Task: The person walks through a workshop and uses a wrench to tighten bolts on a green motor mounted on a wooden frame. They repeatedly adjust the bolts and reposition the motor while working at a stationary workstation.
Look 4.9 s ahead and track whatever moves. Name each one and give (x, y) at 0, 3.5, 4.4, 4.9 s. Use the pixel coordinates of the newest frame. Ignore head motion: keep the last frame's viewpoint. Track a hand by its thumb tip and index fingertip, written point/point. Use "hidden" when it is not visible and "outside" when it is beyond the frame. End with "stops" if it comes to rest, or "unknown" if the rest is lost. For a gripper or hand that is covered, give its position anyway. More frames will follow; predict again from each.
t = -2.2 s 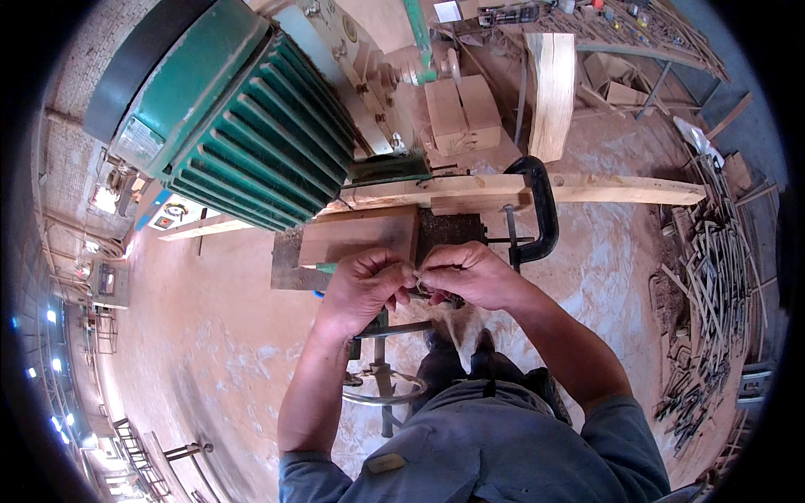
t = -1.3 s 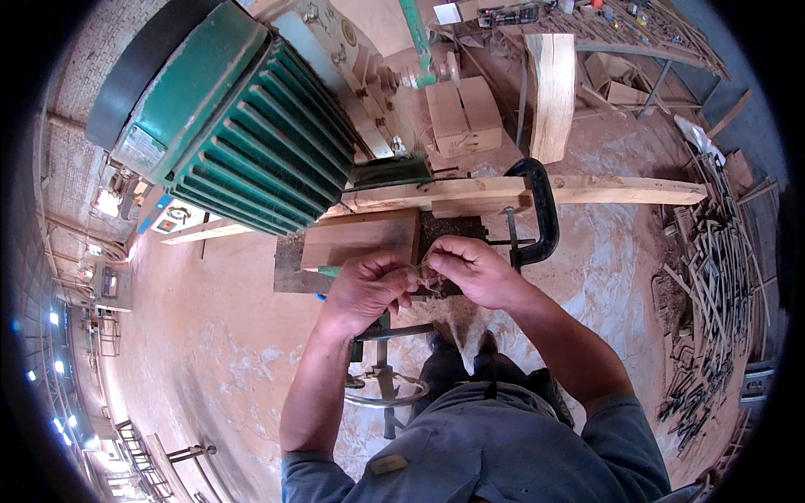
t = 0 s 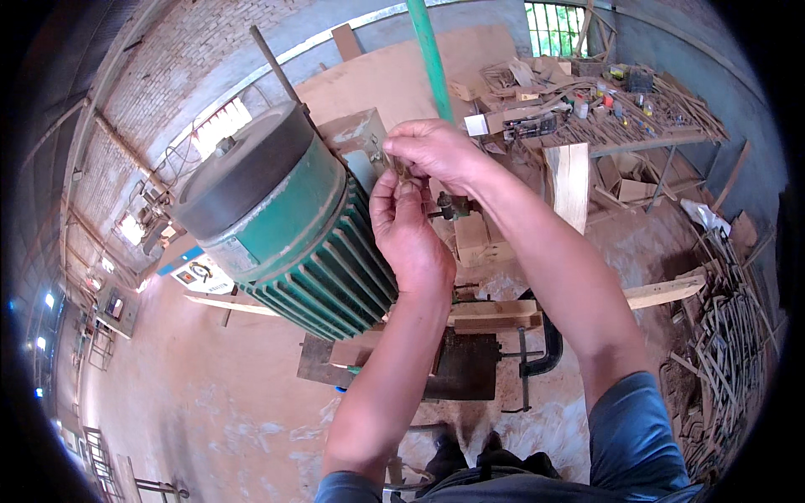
green finned electric motor: (287, 224) (422, 298) (456, 294) (475, 291)
left hand: (404, 185)/(398, 173) (311, 406)/(319, 406) (308, 408)/(316, 409) (303, 391)/(310, 391)

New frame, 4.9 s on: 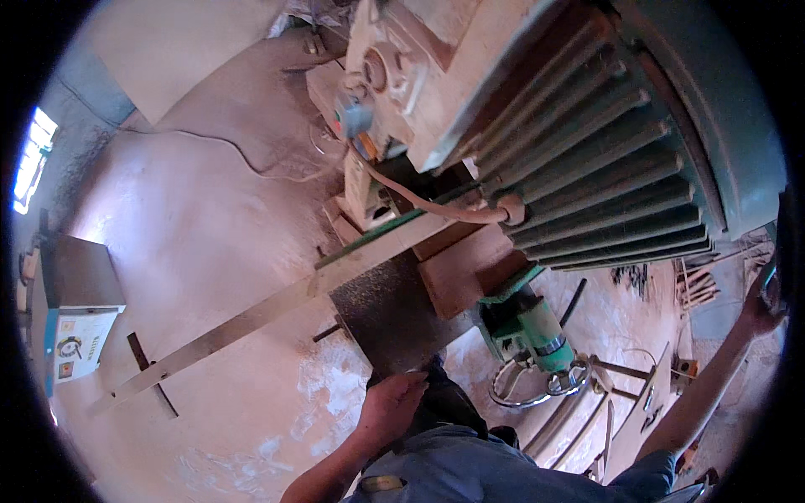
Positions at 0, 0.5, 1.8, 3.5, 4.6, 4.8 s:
metal chuck key with string loop: hidden hidden hidden hidden (573, 48) (561, 61)
green finned electric motor: (629, 145) (653, 136) (631, 146) hidden (691, 135) (691, 135)
long green feed lever: (774, 277) hidden (763, 244) hidden (687, 126) (687, 126)
left hand: (419, 389)/(420, 380) (343, 129)/(342, 121) (334, 139)/(335, 131) (361, 385)/(357, 368) (467, 454)/(444, 448) (487, 452)/(465, 448)

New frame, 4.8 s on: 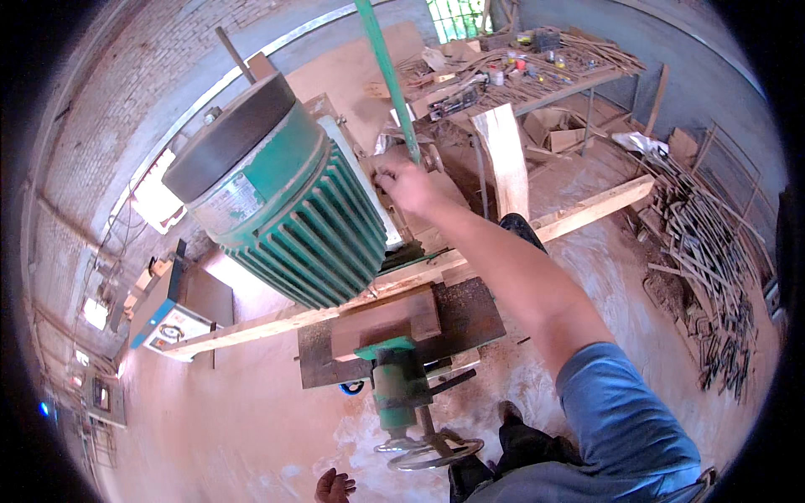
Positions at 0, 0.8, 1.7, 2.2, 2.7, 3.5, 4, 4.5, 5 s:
metal chuck key with string loop: (379, 177) (457, 234) (444, 360) (438, 339) (424, 304) (383, 300) (379, 298) hidden hidden
left hand: (338, 478)/(333, 469) (382, 471)/(373, 459) (447, 373)/(447, 367) (442, 355)/(436, 349) (354, 298)/(347, 288) (363, 296)/(360, 291) (356, 301)/(345, 292) (362, 294)/(348, 285) (361, 290)/(349, 281)
right hand: (380, 178)/(381, 172) (457, 212)/(444, 226) (469, 337)/(465, 337) (444, 347)/(436, 327) (425, 295)/(421, 300) (375, 271)/(370, 277) (368, 273)/(366, 278) (363, 273)/(366, 274) (365, 267)/(367, 265)

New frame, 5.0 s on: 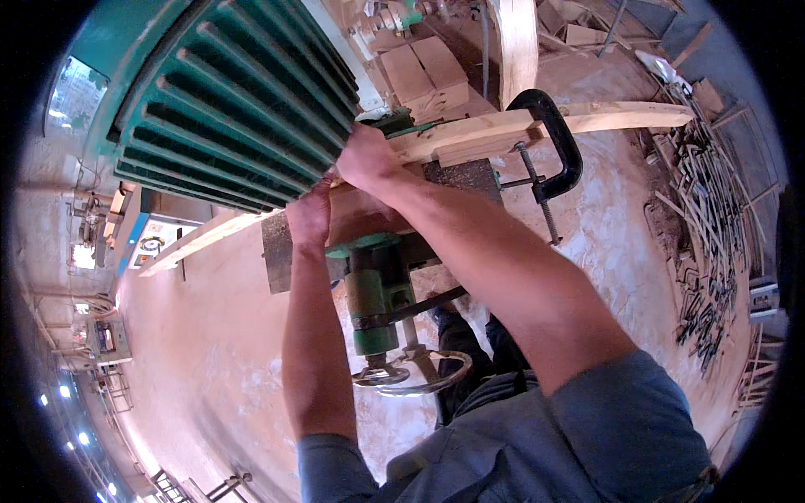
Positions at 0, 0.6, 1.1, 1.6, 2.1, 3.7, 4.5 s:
metal chuck key with string loop: hidden hidden (355, 145) (354, 178) (351, 163) (362, 145) (356, 150)
left hand: (332, 174)/(317, 162) (340, 191)/(335, 181) (334, 192)/(336, 183) (341, 182)/(341, 173) (341, 187)/(340, 179) (337, 176)/(338, 173) (335, 173)/(337, 176)
right hand: (336, 143)/(339, 141) (357, 159)/(368, 160) (367, 150)/(358, 142) (346, 157)/(348, 172) (349, 172)/(355, 173) (367, 153)/(371, 144) (357, 159)/(361, 151)

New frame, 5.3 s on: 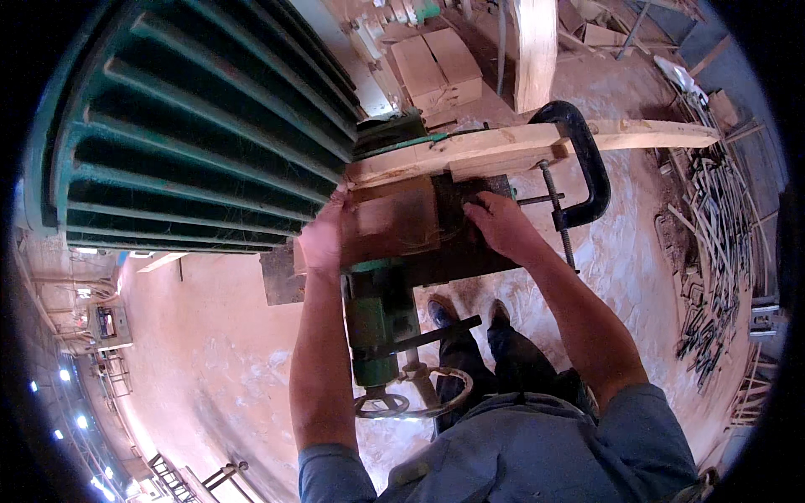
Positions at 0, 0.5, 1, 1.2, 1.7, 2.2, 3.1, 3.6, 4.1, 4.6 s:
metal chuck key with string loop: (470, 201) (347, 161) (339, 162) (340, 163) (351, 172) (341, 159) (340, 161) (346, 173) (347, 158) (364, 172)
left hand: (337, 188)/(341, 190) (324, 188)/(324, 180) (324, 186)/(321, 171) (324, 186)/(323, 173) (319, 188)/(318, 177) (320, 189)/(322, 174) (321, 188)/(325, 176) (322, 190)/(326, 177) (297, 198)/(293, 178) (300, 192)/(287, 172)
right hand: (464, 203)/(471, 204) (356, 171)/(355, 157) (351, 170)/(339, 154) (347, 167)/(343, 155) (344, 146)/(346, 167) (352, 169)/(342, 156) (340, 172)/(347, 170) (336, 172)/(344, 180) (341, 169)/(348, 158) (363, 180)/(365, 165)

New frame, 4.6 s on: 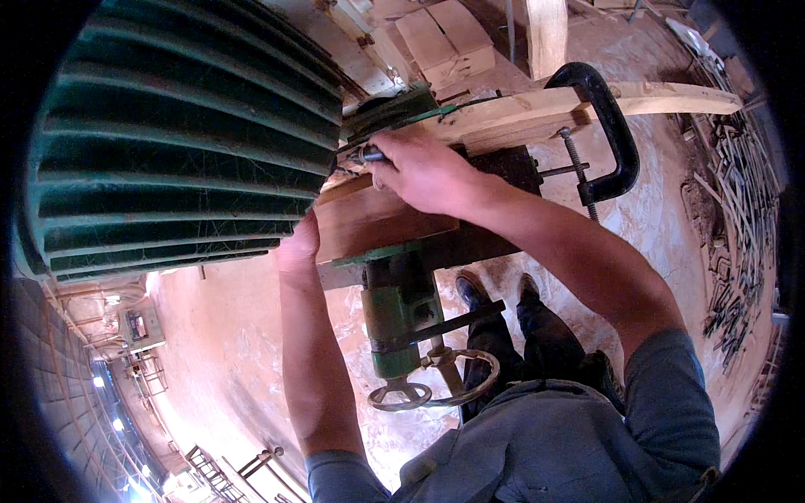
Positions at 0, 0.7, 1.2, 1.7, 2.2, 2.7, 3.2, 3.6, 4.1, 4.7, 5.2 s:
metal chuck key with string loop: (367, 155) (345, 162) (347, 141) (350, 122) (349, 165) (347, 163) (354, 154) (360, 148) (367, 140) (352, 158) (349, 154)
left hand: (304, 183)/(289, 164) (323, 154)/(307, 138) (316, 170)/(305, 155) (322, 155)/(307, 142) (319, 178)/(296, 150) (319, 168)/(298, 149) (328, 167)/(302, 144) (325, 165)/(303, 142) (315, 178)/(304, 161) (319, 166)/(302, 151) (320, 164)/(310, 153)
right hand: (367, 164)/(368, 147) (347, 169)/(350, 148) (339, 155)/(343, 144) (342, 128)/(346, 148) (353, 176)/(349, 157) (347, 176)/(343, 151) (342, 146)/(342, 133) (337, 140)/(341, 158) (369, 141)/(373, 149) (349, 172)/(346, 153) (344, 168)/(348, 149)

